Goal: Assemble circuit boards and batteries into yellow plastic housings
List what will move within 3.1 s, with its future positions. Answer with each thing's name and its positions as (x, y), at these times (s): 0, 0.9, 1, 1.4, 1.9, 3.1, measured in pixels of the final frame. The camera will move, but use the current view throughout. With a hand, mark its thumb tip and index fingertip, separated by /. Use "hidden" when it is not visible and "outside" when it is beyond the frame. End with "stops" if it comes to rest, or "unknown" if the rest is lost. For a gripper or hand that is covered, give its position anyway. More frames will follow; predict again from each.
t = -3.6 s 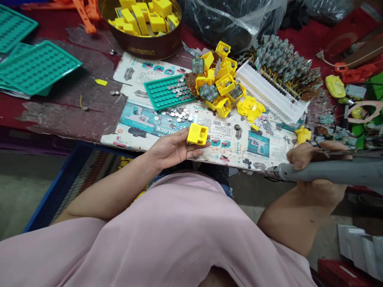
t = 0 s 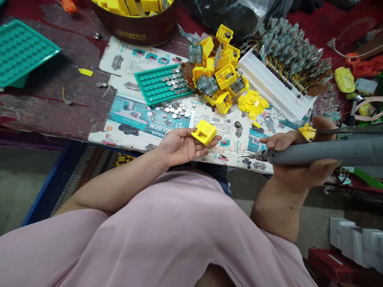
yellow plastic housing: (205, 132) (213, 138) (215, 145) (217, 144) (218, 144) (220, 138)
small brown and green circuit board: hidden hidden (215, 144) (217, 144) (218, 144) (220, 137)
gray electric screwdriver: (332, 152) (334, 150) (334, 149) (344, 144) (338, 127) (366, 119)
left hand: (199, 130)/(214, 132) (211, 139)/(216, 125) (215, 152)/(221, 127) (215, 152)/(223, 130) (216, 152)/(223, 132) (215, 144)/(224, 124)
right hand: (337, 161)/(318, 121) (331, 160)/(310, 122) (332, 157)/(308, 121) (369, 167)/(305, 110) (300, 143)/(253, 100) (304, 123)/(269, 100)

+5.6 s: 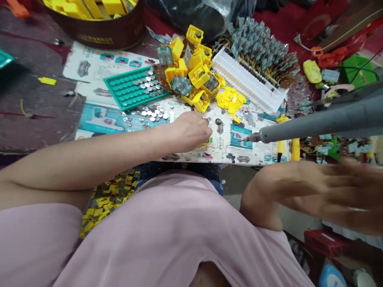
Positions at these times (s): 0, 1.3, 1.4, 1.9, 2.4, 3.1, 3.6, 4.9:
yellow plastic housing: (206, 140) (201, 139) (198, 137) (199, 136) (198, 135) (197, 144) stops
small brown and green circuit board: hidden hidden (197, 130) (188, 125) (184, 126) (182, 137) (179, 135) (183, 138)

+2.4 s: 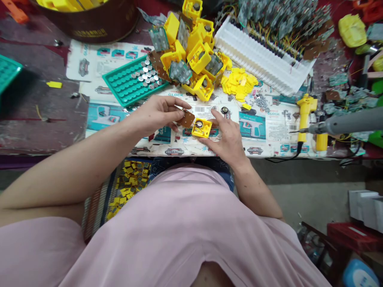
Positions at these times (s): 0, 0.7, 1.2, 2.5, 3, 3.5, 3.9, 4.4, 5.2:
yellow plastic housing: (202, 128) (201, 137) (200, 136) (200, 136) (201, 136) (205, 137) (206, 139) stops
small brown and green circuit board: (186, 119) (184, 130) (181, 129) (185, 131) (184, 130) (183, 124) (183, 128) (188, 133) (193, 137)
left hand: (189, 115)/(191, 109) (186, 131)/(188, 117) (182, 129)/(185, 124) (184, 128)/(186, 126) (187, 133)/(187, 123) (182, 120)/(181, 125) (183, 122)/(182, 127) (188, 129)/(189, 130) (191, 134)/(195, 134)
right hand: (198, 138)/(209, 111) (196, 147)/(200, 114) (190, 146)/(202, 124) (196, 147)/(205, 126) (197, 145)/(204, 126) (216, 125)/(204, 138) (218, 119)/(205, 142) (217, 117)/(208, 136) (215, 123)/(205, 126)

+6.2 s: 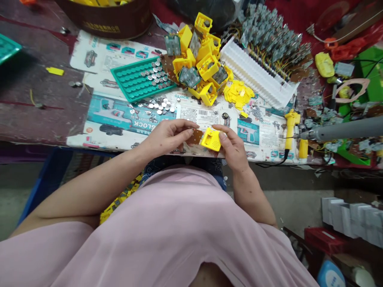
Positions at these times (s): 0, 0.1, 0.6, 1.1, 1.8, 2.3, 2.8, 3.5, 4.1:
yellow plastic housing: (212, 140) (209, 141) (206, 140) (207, 141) (208, 140) (210, 139) (219, 152) (221, 146) (212, 142)
yellow soldering gun: (291, 124) (291, 124) hidden hidden (298, 134) (362, 178) (256, 121) (271, 137) (233, 137)
left hand: (196, 133)/(198, 130) (193, 129)/(197, 124) (187, 130)/(194, 127) (199, 141)/(204, 142) (205, 131)/(202, 131) (205, 127)/(204, 127) (256, 117)/(259, 110) (229, 135)/(233, 137) (203, 138)/(199, 137)
right hand: (219, 136)/(210, 128) (213, 147)/(210, 128) (217, 150)/(210, 141) (227, 154)/(225, 151) (289, 130)/(293, 130) (358, 175)/(348, 167) (240, 147)/(247, 127) (235, 152)/(241, 124) (206, 147)/(210, 139)

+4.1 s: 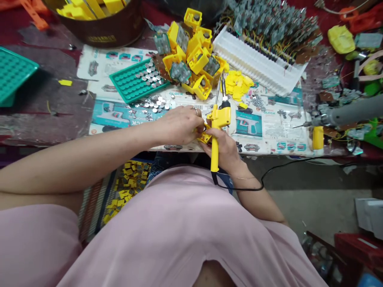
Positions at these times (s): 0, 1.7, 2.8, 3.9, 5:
yellow plastic housing: (205, 135) (203, 132) (204, 133) (202, 132) (212, 129)
yellow soldering gun: (217, 124) hidden (234, 164) (262, 128) (242, 107)
left hand: (198, 132)/(196, 132) (195, 133)/(196, 136) (195, 134)/(197, 136) (197, 141)/(202, 123) (208, 139)/(208, 121)

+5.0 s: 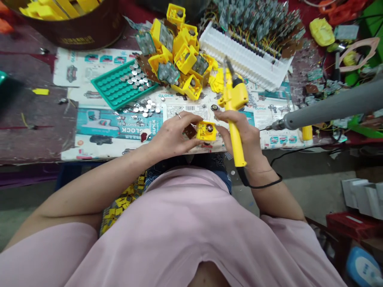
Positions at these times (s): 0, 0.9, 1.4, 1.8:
yellow plastic housing: (206, 132) (197, 100) (197, 99) (200, 92)
small brown and green circuit board: (190, 131) (185, 116) (192, 124) (198, 118)
yellow soldering gun: (234, 108) (244, 92) (228, 88) (228, 93)
left hand: (203, 141)/(202, 122) (195, 101)/(195, 95) (190, 95)/(199, 107) (196, 96)/(202, 100)
right hand: (216, 129)/(215, 118) (215, 120)/(222, 104) (205, 110)/(207, 100) (208, 107)/(213, 98)

